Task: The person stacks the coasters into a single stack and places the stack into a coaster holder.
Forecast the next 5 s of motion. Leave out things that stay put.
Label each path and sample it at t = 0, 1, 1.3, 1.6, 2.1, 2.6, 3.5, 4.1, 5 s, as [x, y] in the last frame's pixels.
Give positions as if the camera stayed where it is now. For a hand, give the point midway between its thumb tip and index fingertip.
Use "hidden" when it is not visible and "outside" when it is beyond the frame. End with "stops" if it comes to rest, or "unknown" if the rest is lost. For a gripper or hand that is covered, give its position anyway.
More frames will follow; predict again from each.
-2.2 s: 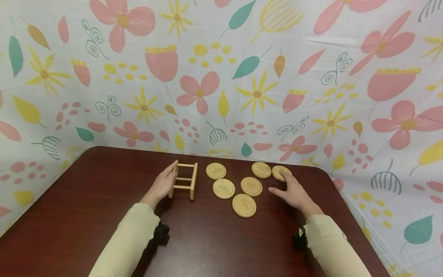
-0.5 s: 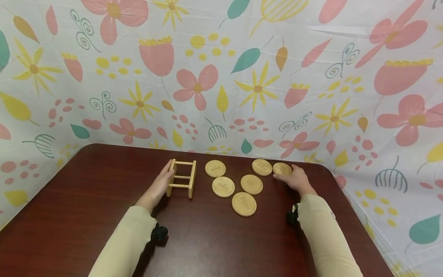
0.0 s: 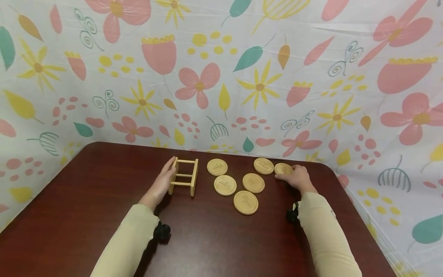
round wooden coaster: [284, 170] [285, 173] [286, 173] [288, 174] [288, 178] [284, 178] [278, 181] [275, 182] [270, 186]
right hand: [293, 171] [292, 174] [294, 174] [296, 175] [296, 176] [292, 178] [285, 180] [282, 181] [276, 185]

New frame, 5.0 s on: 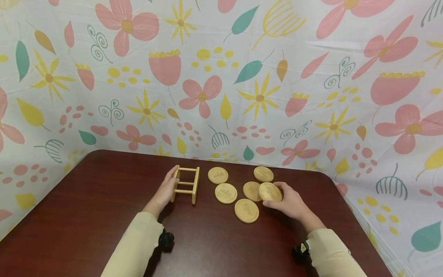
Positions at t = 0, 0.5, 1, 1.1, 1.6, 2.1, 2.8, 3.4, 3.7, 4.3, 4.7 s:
round wooden coaster: [271, 192] [268, 195] [264, 198] [264, 198] [261, 199] [258, 201] [255, 204] [252, 206] [250, 207] stops
right hand: [277, 192] [273, 195] [270, 197] [269, 198] [266, 200] [264, 202] [261, 204] [258, 207] [256, 207] stops

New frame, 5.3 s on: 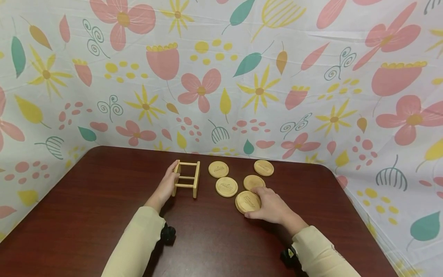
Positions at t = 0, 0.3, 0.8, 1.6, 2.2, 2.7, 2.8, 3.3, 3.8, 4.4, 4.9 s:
right hand: [256, 202] [256, 203] [253, 204] [249, 203] [251, 204] [249, 204] [249, 204] [251, 197] [254, 191] [257, 187] [259, 184]

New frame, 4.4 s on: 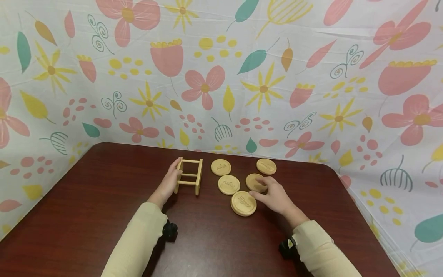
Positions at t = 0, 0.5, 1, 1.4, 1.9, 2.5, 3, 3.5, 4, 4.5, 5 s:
right hand: [260, 186] [262, 183] stops

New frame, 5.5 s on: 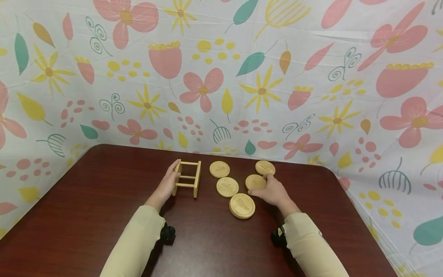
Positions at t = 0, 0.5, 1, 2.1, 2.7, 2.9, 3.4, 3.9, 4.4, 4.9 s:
round wooden coaster: [256, 183] [256, 184] [258, 184] [259, 187] [259, 188] [258, 188] [257, 190] [256, 191] [253, 194] [251, 196]
right hand: [264, 184] [264, 184] [265, 184] [267, 186] [266, 188] [266, 188] [265, 190] [263, 191] [261, 194] [258, 197]

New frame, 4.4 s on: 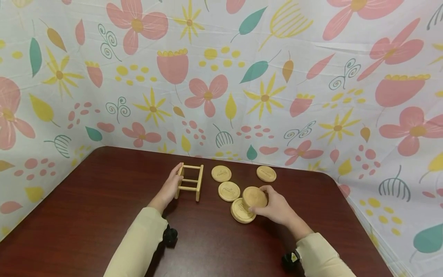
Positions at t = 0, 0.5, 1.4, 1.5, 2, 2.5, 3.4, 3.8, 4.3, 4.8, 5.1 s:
round wooden coaster: [255, 198] [252, 200] [250, 203] [249, 203] [247, 205] [245, 206] stops
right hand: [262, 198] [259, 201] [257, 205] [256, 205] [254, 207] [253, 208] [252, 208] [255, 209] [258, 213] stops

